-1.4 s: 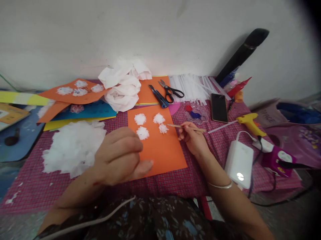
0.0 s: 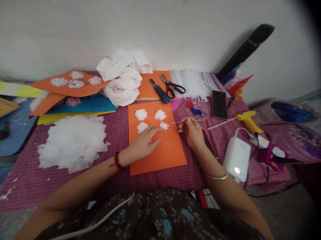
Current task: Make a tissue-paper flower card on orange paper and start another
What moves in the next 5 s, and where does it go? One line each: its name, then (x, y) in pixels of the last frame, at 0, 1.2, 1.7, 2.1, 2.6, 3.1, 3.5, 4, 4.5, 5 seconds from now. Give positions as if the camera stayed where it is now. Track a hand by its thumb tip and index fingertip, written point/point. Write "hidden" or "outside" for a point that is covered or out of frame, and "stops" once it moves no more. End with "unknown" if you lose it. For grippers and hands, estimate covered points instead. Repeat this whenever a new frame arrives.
thin wooden craft stick: (187, 122) (187, 123) (190, 123) (181, 125) (183, 124) (187, 122) (187, 123) (192, 122) (191, 123) (187, 123)
left hand: (159, 139)/(162, 134) (160, 132)/(165, 124) (165, 139)/(166, 131) (167, 141)/(167, 130) (165, 138)/(167, 129) (147, 123)/(151, 119) (83, 150)/(87, 148) (74, 169)/(79, 167) (96, 150)/(101, 148) (110, 137)/(108, 138)
right hand: (187, 118)/(183, 122) (184, 119)/(181, 125) (188, 119)/(184, 125) (176, 124)/(174, 130) (180, 121)/(177, 126) (186, 118)/(183, 123) (182, 119)/(179, 124) (189, 119)/(187, 124) stops

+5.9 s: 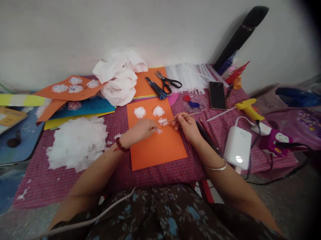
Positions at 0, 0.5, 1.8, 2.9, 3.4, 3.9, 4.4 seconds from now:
thin wooden craft stick: (184, 117) (187, 115) (183, 120) (162, 140) (186, 122) (180, 118) (178, 114)
small white tissue square: (158, 131) (162, 122) (162, 122) hidden hidden hidden hidden
left hand: (155, 129)/(156, 133) (157, 121)/(157, 125) (158, 124)/(158, 123) (154, 119)/(157, 119) (158, 143)/(157, 143) (160, 146)/(159, 142) (160, 146)/(159, 142)
right hand: (177, 115)/(176, 119) (177, 113)/(175, 119) (176, 117)/(175, 124) (160, 142)/(160, 143) (183, 118)/(180, 123) (178, 112)/(178, 118) (172, 110)/(173, 116)

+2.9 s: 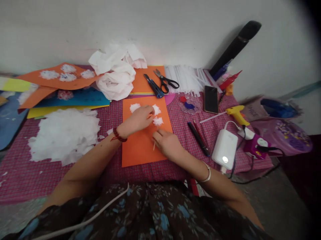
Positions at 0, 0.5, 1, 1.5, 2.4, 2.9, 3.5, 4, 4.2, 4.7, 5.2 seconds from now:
thin wooden craft stick: (156, 138) (180, 121) (175, 117) (173, 113) (142, 134) (141, 132) (145, 138) (142, 128) (140, 125) (143, 129) (143, 129)
yellow hot glue gun: (237, 113) (237, 113) (237, 113) (237, 113) (237, 113) (237, 113) (237, 110) (302, 90) (218, 120) (175, 132) (177, 132)
left hand: (150, 116)/(153, 117) (151, 141)/(151, 141) (153, 143)/(152, 140) (153, 144)/(153, 140) (149, 135)/(154, 144) (147, 132)/(144, 142) (152, 140)/(150, 146) (146, 129)/(148, 139) (144, 127)/(145, 135) (145, 131)/(144, 139) (146, 131)/(143, 139)
right hand: (153, 139)/(154, 141) (178, 118)/(175, 122) (173, 111)/(172, 117) (168, 109)/(169, 115) (144, 146)/(138, 137) (205, 115)/(201, 107) (233, 113)/(242, 110) (270, 105)/(269, 98) (210, 126)/(208, 126) (170, 137)/(173, 137) (171, 137)/(173, 135)

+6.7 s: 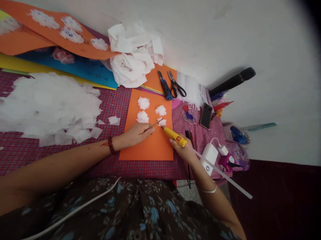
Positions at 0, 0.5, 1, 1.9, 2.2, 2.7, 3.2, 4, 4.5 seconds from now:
yellow hot glue gun: (176, 137) (176, 137) (176, 137) (179, 137) (178, 138) (179, 137) (175, 140) (213, 132) (234, 132)
right hand: (170, 140)/(173, 141) (171, 140)/(173, 142) (170, 140)/(173, 142) (173, 139)/(174, 142) (173, 140)/(174, 142) (173, 140)/(174, 140) (170, 142)/(174, 145) (208, 137)/(202, 141) (227, 135)/(228, 136)

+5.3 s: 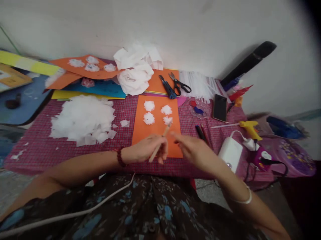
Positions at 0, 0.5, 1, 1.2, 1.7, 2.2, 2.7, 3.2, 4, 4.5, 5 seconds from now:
thin wooden craft stick: (160, 142) (183, 124) (184, 119) (184, 116) (186, 119) (197, 118) (193, 118) (186, 118) (193, 117) stops
small white tissue square: hidden hidden (128, 123) (128, 123) (129, 123) (129, 120) (147, 118) (164, 118) (171, 119) (170, 119) hidden
left hand: (167, 139)/(164, 151) (126, 126)/(126, 129) (117, 122)/(117, 124) (119, 121)/(120, 122) (126, 123)/(129, 123) (129, 120)/(128, 119) (148, 119)/(145, 120) (163, 117)/(161, 120) (167, 123)/(167, 125) (168, 118)/(169, 119) (163, 110)/(164, 110)
right hand: (184, 142)/(175, 132) (179, 123)/(177, 123) (182, 118)/(180, 116) (180, 116)/(179, 113) (181, 118)/(180, 116) (188, 112)/(181, 112) (184, 114)/(182, 121) (175, 117)/(175, 121) (187, 111)/(184, 118) (182, 115)/(179, 122) (185, 113)/(181, 120)

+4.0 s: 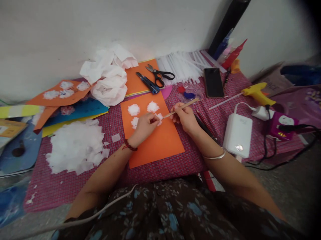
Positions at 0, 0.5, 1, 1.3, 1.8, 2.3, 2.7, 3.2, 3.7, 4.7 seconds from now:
thin wooden craft stick: (181, 108) (177, 111) (180, 110) (182, 109) (180, 109) (175, 112) (176, 110) (176, 111) (181, 112) (172, 120)
small white tissue square: (116, 138) (116, 138) (116, 138) (116, 138) (118, 138) (147, 128) (158, 116) (159, 117) (160, 117) (157, 116)
left hand: (157, 122)/(158, 124) (156, 116)/(158, 118) (145, 112)/(147, 112) (116, 128)/(117, 127) (118, 136)/(112, 142) (146, 127)/(144, 129) (156, 122)/(157, 124) (158, 118)/(157, 119) (156, 120)/(158, 120) (152, 113)/(152, 115)
right hand: (171, 104)/(172, 111) (166, 110)/(168, 117) (170, 107)/(170, 114) (173, 104)/(173, 112) (170, 107)/(171, 113) (165, 110)/(167, 115) (167, 108)/(168, 114) (167, 110)/(168, 118) (172, 108)/(171, 115) (165, 119)/(163, 123)

